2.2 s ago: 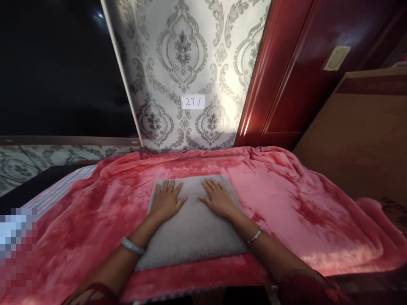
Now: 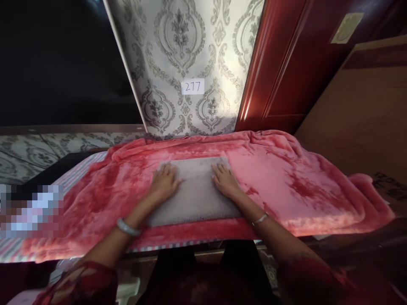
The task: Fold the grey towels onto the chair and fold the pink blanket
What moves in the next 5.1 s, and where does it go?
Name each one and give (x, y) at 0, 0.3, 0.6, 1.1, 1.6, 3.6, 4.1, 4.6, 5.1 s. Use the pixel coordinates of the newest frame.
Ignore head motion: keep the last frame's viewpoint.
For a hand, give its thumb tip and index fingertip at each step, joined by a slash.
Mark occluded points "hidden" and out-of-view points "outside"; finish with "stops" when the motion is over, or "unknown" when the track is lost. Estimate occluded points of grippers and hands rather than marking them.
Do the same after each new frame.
grey fluffy towel: (193, 191) (193, 191) (193, 191) (193, 191) (193, 191) (190, 182) (185, 189) (188, 182) (191, 195)
left hand: (180, 180)/(176, 169) (204, 209)/(202, 189) (187, 206)/(183, 187) (190, 201)/(185, 183) (193, 203)/(189, 186) (159, 168)/(157, 168) (159, 172)/(154, 174) unknown
right hand: (212, 177)/(211, 166) (207, 193)/(204, 181) unknown

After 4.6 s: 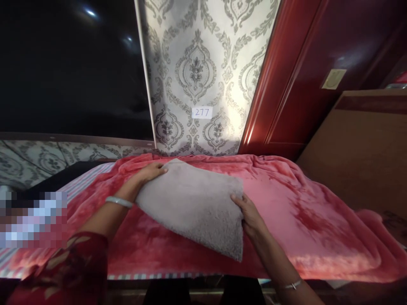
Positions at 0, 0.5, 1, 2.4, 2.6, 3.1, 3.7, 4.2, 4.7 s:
grey fluffy towel: (194, 203) (194, 218) (193, 214) stops
right hand: (230, 196)/(228, 192) (221, 254)/(214, 261) (198, 243)/(192, 220) (210, 238)/(204, 216) (210, 238)/(205, 217) (204, 233)/(200, 216) (191, 241)/(183, 222) (190, 239)/(183, 222) (170, 268)/(163, 243)

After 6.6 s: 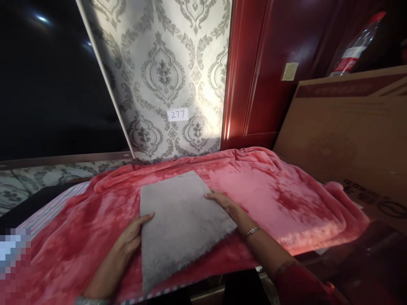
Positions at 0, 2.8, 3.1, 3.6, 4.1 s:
grey fluffy towel: (179, 219) (284, 218) (376, 273) hidden outside
left hand: (156, 218)/(156, 215) (271, 193)/(261, 177) (388, 223)/(359, 192) unknown
right hand: (206, 198)/(199, 194) outside unknown

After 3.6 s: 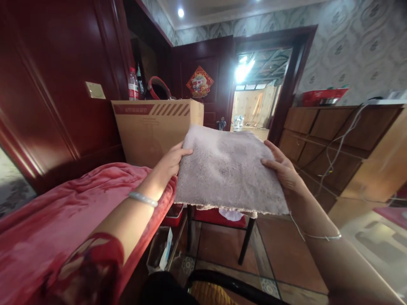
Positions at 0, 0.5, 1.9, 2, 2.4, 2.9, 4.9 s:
grey fluffy towel: (228, 168) (231, 184) (228, 186) (228, 186) (228, 186) (228, 186) hidden
pink fleece blanket: (70, 227) (70, 227) (70, 227) (70, 227) (70, 227) (70, 227) outside
left hand: (195, 154)/(197, 142) (204, 164)/(203, 164) (215, 180)/(212, 159) (215, 181)/(212, 158) (179, 199)/(181, 176) outside/(13, 294) unknown
right hand: (259, 160)/(262, 141) (255, 171)/(257, 158) (231, 173)/(233, 159) (231, 173)/(233, 159) (231, 174)/(232, 160) (214, 182)/(213, 166) (53, 297)/(53, 284)

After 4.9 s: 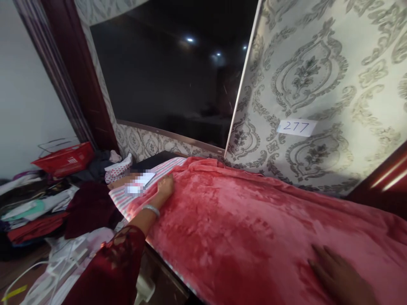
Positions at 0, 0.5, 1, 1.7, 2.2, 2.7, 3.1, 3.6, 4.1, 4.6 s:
pink fleece blanket: (267, 236) (262, 221) (258, 210) (252, 206) (253, 200) (252, 202) (251, 197) stops
right hand: (312, 261)/(310, 247) (258, 208)/(256, 203) (256, 208)/(253, 204) (256, 209)/(252, 203) (260, 202)/(257, 194) (257, 179)/(256, 176) (267, 172)/(265, 169) (256, 181)/(257, 170) (257, 181)/(260, 174) (252, 184)/(253, 178)

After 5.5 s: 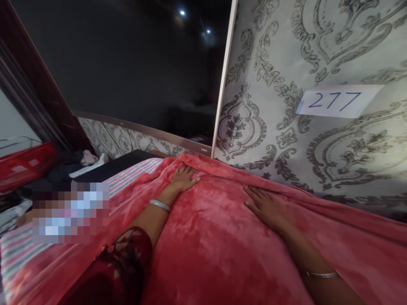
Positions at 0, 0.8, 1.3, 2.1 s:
left hand: (200, 178)/(196, 168) (206, 177)/(209, 173) (195, 173)/(190, 165) (216, 190)/(219, 179)
right hand: (245, 201)/(242, 189) (250, 195)/(246, 186) (249, 196)/(250, 186) (236, 202)/(233, 186)

